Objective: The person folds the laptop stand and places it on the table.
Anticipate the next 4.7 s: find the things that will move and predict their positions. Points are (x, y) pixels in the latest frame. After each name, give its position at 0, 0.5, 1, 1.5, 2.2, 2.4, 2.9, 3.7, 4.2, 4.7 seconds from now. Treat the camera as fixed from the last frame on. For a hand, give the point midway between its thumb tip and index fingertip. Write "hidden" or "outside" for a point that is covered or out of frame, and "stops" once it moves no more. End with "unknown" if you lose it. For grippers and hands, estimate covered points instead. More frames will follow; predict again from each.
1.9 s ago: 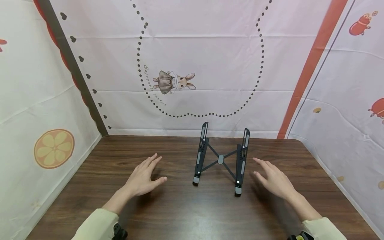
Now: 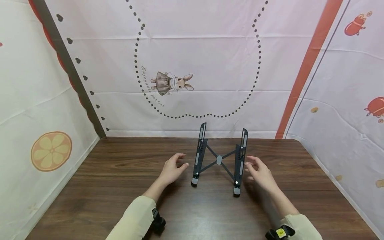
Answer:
black folding laptop stand: (219, 160) (219, 160) (219, 160) (219, 160) (215, 161) (212, 161) (206, 162) (199, 162) (195, 163) (195, 162)
left hand: (184, 160) (190, 159) (194, 160) (195, 161) (191, 164) (187, 165) (181, 167) (173, 169) (170, 168) (170, 169)
right hand: (245, 160) (241, 162) (241, 165) (240, 166) (236, 167) (232, 166) (227, 166) (219, 166) (215, 166) (215, 166)

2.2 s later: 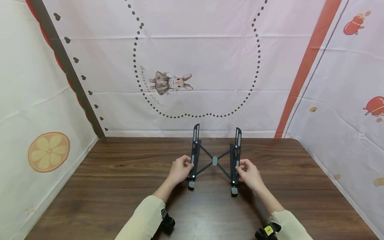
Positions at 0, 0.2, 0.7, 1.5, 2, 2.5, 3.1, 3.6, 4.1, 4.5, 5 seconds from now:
black folding laptop stand: (215, 161) (212, 161) (205, 162) (198, 162) (195, 162) (195, 162) (194, 163) (195, 163) (195, 161) stops
left hand: (190, 164) (187, 165) (181, 167) (173, 169) (169, 169) (170, 169) (170, 169) (170, 169) (171, 168) (171, 168) (174, 169)
right hand: (235, 166) (232, 166) (226, 165) (219, 166) (215, 166) stops

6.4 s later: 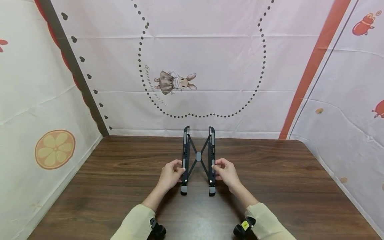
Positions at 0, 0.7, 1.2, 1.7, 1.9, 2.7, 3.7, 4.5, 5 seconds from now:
left hand: (182, 167) (185, 168) (186, 168) (189, 169) (189, 169) (196, 170) (195, 170) (196, 175) (197, 184)

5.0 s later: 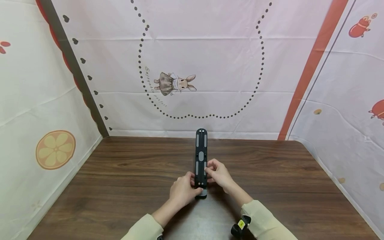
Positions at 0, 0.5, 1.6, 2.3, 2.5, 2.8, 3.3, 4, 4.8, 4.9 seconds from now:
left hand: (196, 184) (200, 187) (195, 184) (189, 184) (187, 184) (183, 182) (178, 180) (176, 178) (174, 175) (175, 175)
right hand: (204, 169) (203, 168) (203, 169) (200, 169) (201, 168) (206, 164) (213, 151) (216, 143) (216, 146) (216, 146)

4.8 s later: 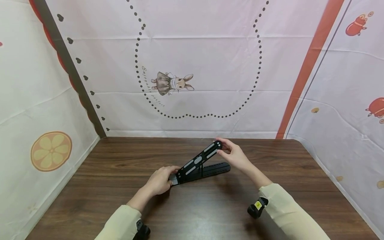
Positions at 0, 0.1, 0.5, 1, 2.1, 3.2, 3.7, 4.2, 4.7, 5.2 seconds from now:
left hand: (173, 175) (173, 175) (172, 178) (171, 178) (168, 167) (179, 163) stops
right hand: (215, 146) (215, 146) (214, 145) (214, 146) (211, 144) (211, 144) (211, 143) (216, 155) (219, 163) (220, 169)

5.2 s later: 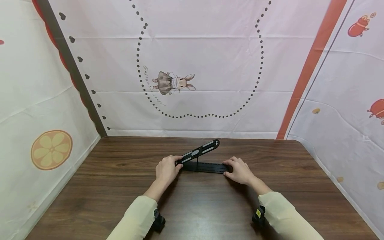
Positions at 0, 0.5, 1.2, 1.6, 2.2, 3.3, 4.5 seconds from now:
left hand: (180, 161) (180, 161) (180, 159) (181, 157) (181, 156) (184, 155) (186, 155)
right hand: (221, 169) (221, 171) (222, 177) (222, 180) (222, 185) (213, 193) (213, 194)

